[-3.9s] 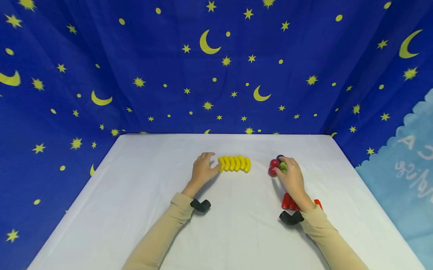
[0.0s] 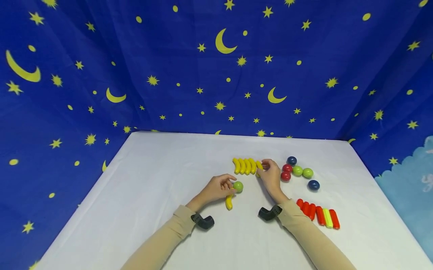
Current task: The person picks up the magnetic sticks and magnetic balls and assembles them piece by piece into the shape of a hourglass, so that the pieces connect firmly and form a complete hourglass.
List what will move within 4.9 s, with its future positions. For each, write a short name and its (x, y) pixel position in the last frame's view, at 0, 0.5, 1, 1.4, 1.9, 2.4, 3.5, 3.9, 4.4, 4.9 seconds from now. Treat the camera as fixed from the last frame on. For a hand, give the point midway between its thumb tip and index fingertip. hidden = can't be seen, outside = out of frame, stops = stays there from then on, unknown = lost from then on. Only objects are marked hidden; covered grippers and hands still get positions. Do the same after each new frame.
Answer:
yellow curved magnetic stick: (229, 202) (228, 201) (229, 199) (229, 199) (231, 202) (237, 201) (239, 206) (239, 206) (240, 209) (239, 210)
yellow curved magnetic stick: (260, 167) (263, 171) (257, 177) (248, 182) (246, 184) (241, 180) (239, 183) (238, 183) (234, 186) (230, 186)
green magnetic ball: (237, 187) (236, 185) (235, 183) (235, 183) (233, 186) (229, 186) (230, 191) (229, 191) (227, 199) (226, 202)
red magnetic ball: (286, 176) (286, 176) (286, 176) (286, 176) (286, 176) (286, 176) (268, 179) (252, 182) (245, 182) (239, 183)
left hand: (236, 187) (236, 186) (234, 184) (234, 184) (235, 184) (233, 186) (230, 194) (230, 194) (231, 185) (231, 184)
right hand: (259, 166) (262, 170) (256, 175) (247, 179) (244, 181) (252, 175) (265, 176) (250, 180) (246, 181) (253, 167)

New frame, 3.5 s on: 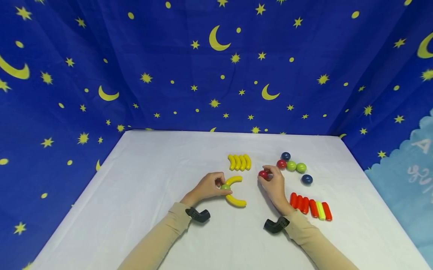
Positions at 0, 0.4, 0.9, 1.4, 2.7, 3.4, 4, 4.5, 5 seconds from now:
yellow curved magnetic stick: (234, 179) (234, 180) (230, 183) (225, 183) (217, 192) (216, 190) (213, 198) stops
yellow curved magnetic stick: (248, 162) (248, 162) (248, 162) (248, 161) (252, 174) (236, 178) (230, 179) stops
green magnetic ball: (225, 187) (225, 188) (223, 195) (222, 199) (221, 202) (221, 202) (222, 207) stops
red magnetic ball: (263, 175) (247, 178) (241, 178) (234, 179) (227, 178) (225, 178) (218, 178) stops
dark blue magnetic ball: (307, 179) (307, 179) (307, 179) (307, 179) (307, 179) (307, 179) (307, 179) (307, 180) (271, 179)
left hand: (226, 190) (226, 190) (226, 182) (227, 181) (227, 178) (228, 178) (222, 180) stops
right hand: (260, 172) (246, 176) (241, 177) (248, 163) (252, 175) (242, 178) (285, 169) (304, 178) (267, 179)

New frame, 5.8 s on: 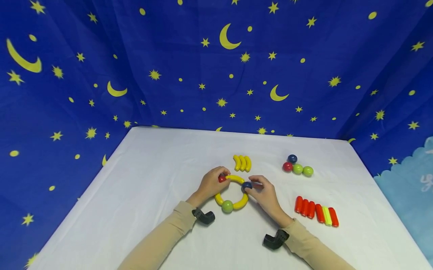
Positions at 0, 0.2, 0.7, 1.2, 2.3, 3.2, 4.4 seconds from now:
yellow curved magnetic stick: (242, 202) (241, 203) (240, 203) (245, 201) (254, 197) (259, 199) (260, 201)
yellow curved magnetic stick: (219, 198) (219, 198) (219, 198) (222, 197) (228, 194) (234, 199) (236, 201)
yellow curved magnetic stick: (236, 178) (236, 179) (236, 179) (238, 179) (243, 176) (245, 179) (245, 180)
green magnetic ball: (227, 206) (227, 206) (227, 206) (232, 206) (239, 203) (247, 207) (250, 208)
red magnetic ball: (223, 178) (222, 178) (223, 179) (224, 179) (230, 179) (232, 183) (232, 185)
dark blue magnetic ball: (247, 187) (246, 187) (247, 187) (249, 186) (255, 184) stops
red straight magnetic stick: (334, 217) (334, 217) (334, 217) (334, 217) (334, 217) (314, 191) (261, 176)
left hand: (228, 178) (228, 178) (228, 178) (231, 179) (231, 179) (233, 184) (234, 186)
right hand: (245, 184) (245, 187) (233, 202) (234, 201) (332, 204) (312, 184) (256, 180)

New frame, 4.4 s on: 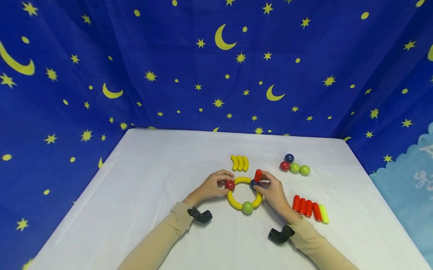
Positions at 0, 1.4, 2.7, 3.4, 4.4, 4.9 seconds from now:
yellow curved magnetic stick: (258, 200) (254, 185) (248, 186) (248, 186) (246, 181) (242, 175)
yellow curved magnetic stick: (233, 201) (250, 210) (250, 212) (250, 212) (262, 201) (262, 188)
yellow curved magnetic stick: (242, 180) (231, 191) (227, 198) (227, 198) (236, 202) (244, 200)
green magnetic ball: (248, 208) (261, 199) (257, 198) (257, 198) (259, 186) (253, 175)
red magnetic ball: (229, 185) (235, 204) (235, 212) (235, 212) (251, 209) (260, 199)
dark blue magnetic ball: (254, 184) (241, 181) (235, 185) stops
red straight magnetic stick: (258, 176) (241, 173) (233, 177) (233, 178) (233, 179) (233, 181)
lime green straight magnetic stick: (324, 214) (324, 214) (327, 207) (272, 184) (261, 177) (254, 167)
right hand: (254, 180) (252, 176) (324, 203) (268, 182) (257, 182) (254, 170)

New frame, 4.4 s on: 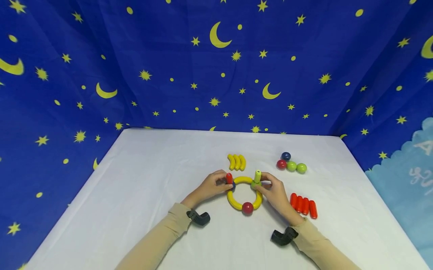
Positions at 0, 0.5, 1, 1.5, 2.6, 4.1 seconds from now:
yellow curved magnetic stick: (258, 200) (259, 187) stops
green magnetic ball: (256, 185) (250, 174) stops
red magnetic ball: (248, 208) (256, 198) stops
lime green straight magnetic stick: (258, 176) (251, 166) stops
red straight magnetic stick: (313, 209) (313, 209) (314, 209) (314, 210) (266, 186) (259, 195)
right hand: (254, 181) (251, 169) (295, 181) (316, 206) (263, 187) (298, 162)

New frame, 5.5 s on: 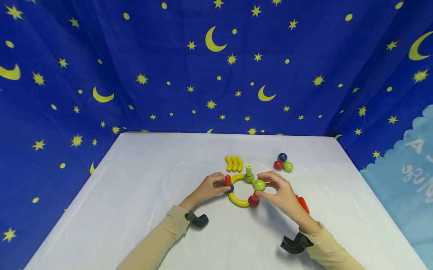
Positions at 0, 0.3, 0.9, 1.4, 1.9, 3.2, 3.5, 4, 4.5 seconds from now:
yellow curved magnetic stick: (237, 178) (237, 178) (237, 178) (239, 179) (233, 184) (232, 202) stops
yellow curved magnetic stick: (238, 202) (238, 202) (238, 202) (241, 204) (251, 206) (254, 201) stops
green magnetic ball: (249, 178) (249, 178) (249, 178) (243, 179) (238, 180) (228, 184) stops
red magnetic ball: (253, 201) (253, 201) (253, 201) (257, 204) (262, 193) (254, 182) stops
dark blue magnetic ball: (230, 188) (230, 188) (230, 188) (233, 196) (235, 204) (244, 206) stops
red straight magnetic stick: (228, 181) (228, 180) (231, 180) (239, 186) (241, 192) stops
lime green straight magnetic stick: (248, 170) (248, 170) (248, 170) (248, 171) (238, 174) (234, 181) stops
red straight magnetic stick: (256, 196) (256, 195) (255, 192) (253, 190) (256, 187) (252, 182) stops
green magnetic ball: (258, 185) (257, 188) (255, 183) (249, 179) (248, 181) (244, 179) stops
left hand: (229, 187) (229, 187) (230, 183) (236, 188) (237, 193) (235, 182) (235, 184) (233, 184) (231, 183)
right hand: (255, 184) (251, 189) (253, 192) (250, 192) (253, 188) (248, 182) (248, 182) (272, 183) (303, 202)

